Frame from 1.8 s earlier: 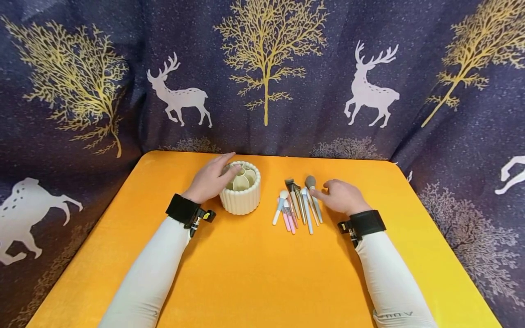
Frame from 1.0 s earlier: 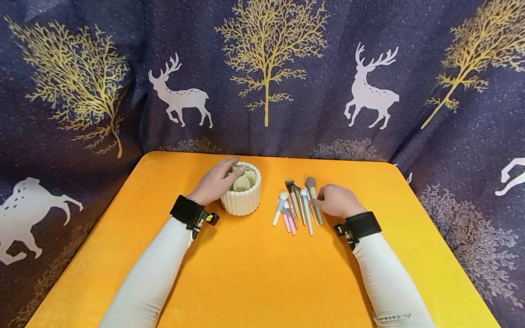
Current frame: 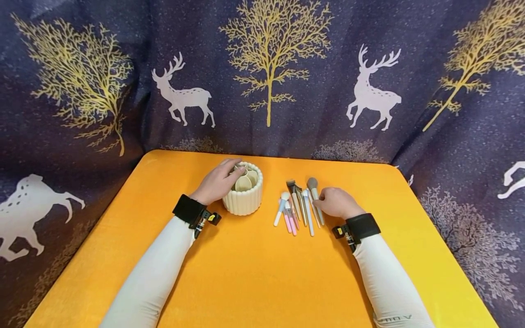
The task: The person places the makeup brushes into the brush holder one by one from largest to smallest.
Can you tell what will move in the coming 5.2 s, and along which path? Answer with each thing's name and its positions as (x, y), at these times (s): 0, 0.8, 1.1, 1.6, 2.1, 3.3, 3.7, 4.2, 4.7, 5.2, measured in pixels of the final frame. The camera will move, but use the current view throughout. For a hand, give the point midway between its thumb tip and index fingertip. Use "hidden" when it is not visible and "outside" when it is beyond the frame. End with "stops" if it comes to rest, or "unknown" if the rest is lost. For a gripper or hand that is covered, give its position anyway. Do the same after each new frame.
large powder brush with gray-brown bristles: (317, 200) (319, 198) (319, 197) (318, 192) (317, 189) (299, 170) (286, 170) (274, 169) (272, 163) (277, 157)
right hand: (317, 205) (320, 204) (321, 203) (319, 198) (319, 194) (299, 176) (285, 174) (273, 174) (272, 169) (276, 160)

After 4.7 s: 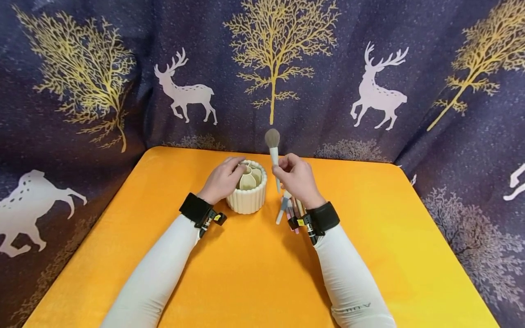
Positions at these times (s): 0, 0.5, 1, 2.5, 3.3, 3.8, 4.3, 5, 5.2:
large powder brush with gray-brown bristles: (276, 161) (281, 155) (283, 153) (268, 157) (261, 172) stops
right hand: (275, 168) (279, 159) (280, 156) (267, 161) (278, 153) (292, 154) (302, 161) (308, 176) (309, 181)

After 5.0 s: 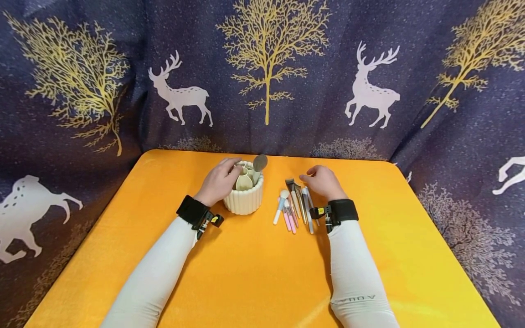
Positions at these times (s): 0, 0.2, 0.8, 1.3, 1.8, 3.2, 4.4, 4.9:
thin white makeup brush: hidden hidden (313, 207) (313, 206) (313, 204) (316, 188) (301, 162) (294, 157)
right hand: (304, 175) (305, 181) (312, 197) (314, 200) (314, 202) (312, 186) (302, 158) (294, 154)

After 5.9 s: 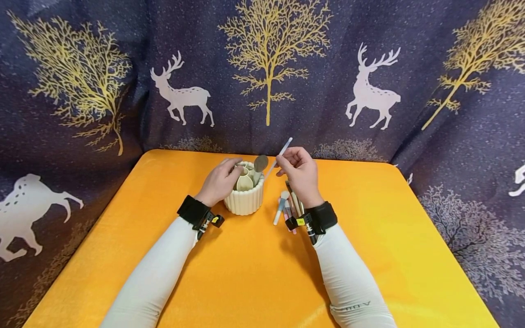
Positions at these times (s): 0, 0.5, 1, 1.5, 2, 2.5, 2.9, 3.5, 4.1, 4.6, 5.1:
thin white makeup brush: (277, 159) (272, 160) (270, 163) (258, 179) stops
right hand: (278, 156) (273, 158) (271, 160) (268, 161) (276, 157) (282, 154) (289, 153) (297, 152) (300, 157) (301, 165) (303, 173)

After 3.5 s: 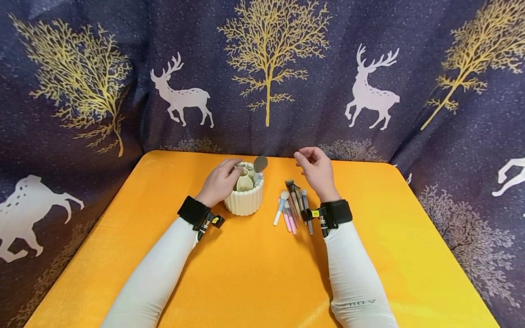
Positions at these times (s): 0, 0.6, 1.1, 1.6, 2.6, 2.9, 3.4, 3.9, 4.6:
right hand: (297, 153) (299, 157) (300, 165) (302, 173) (308, 198) (309, 200) (306, 203) (305, 203) (308, 195)

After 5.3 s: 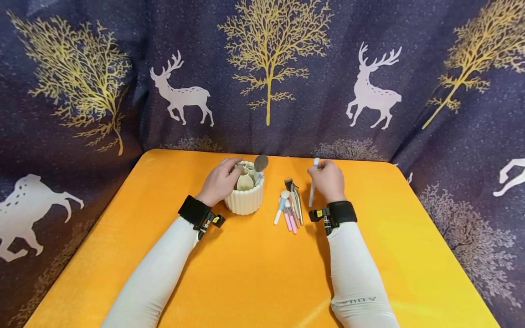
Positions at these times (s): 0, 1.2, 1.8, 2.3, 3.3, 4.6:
pale blue brush with white bristles: (313, 182) (309, 167) (308, 165) (301, 164) (289, 164) (271, 164)
right hand: (314, 170) (316, 154) (315, 153) (309, 152) (294, 151) (276, 156)

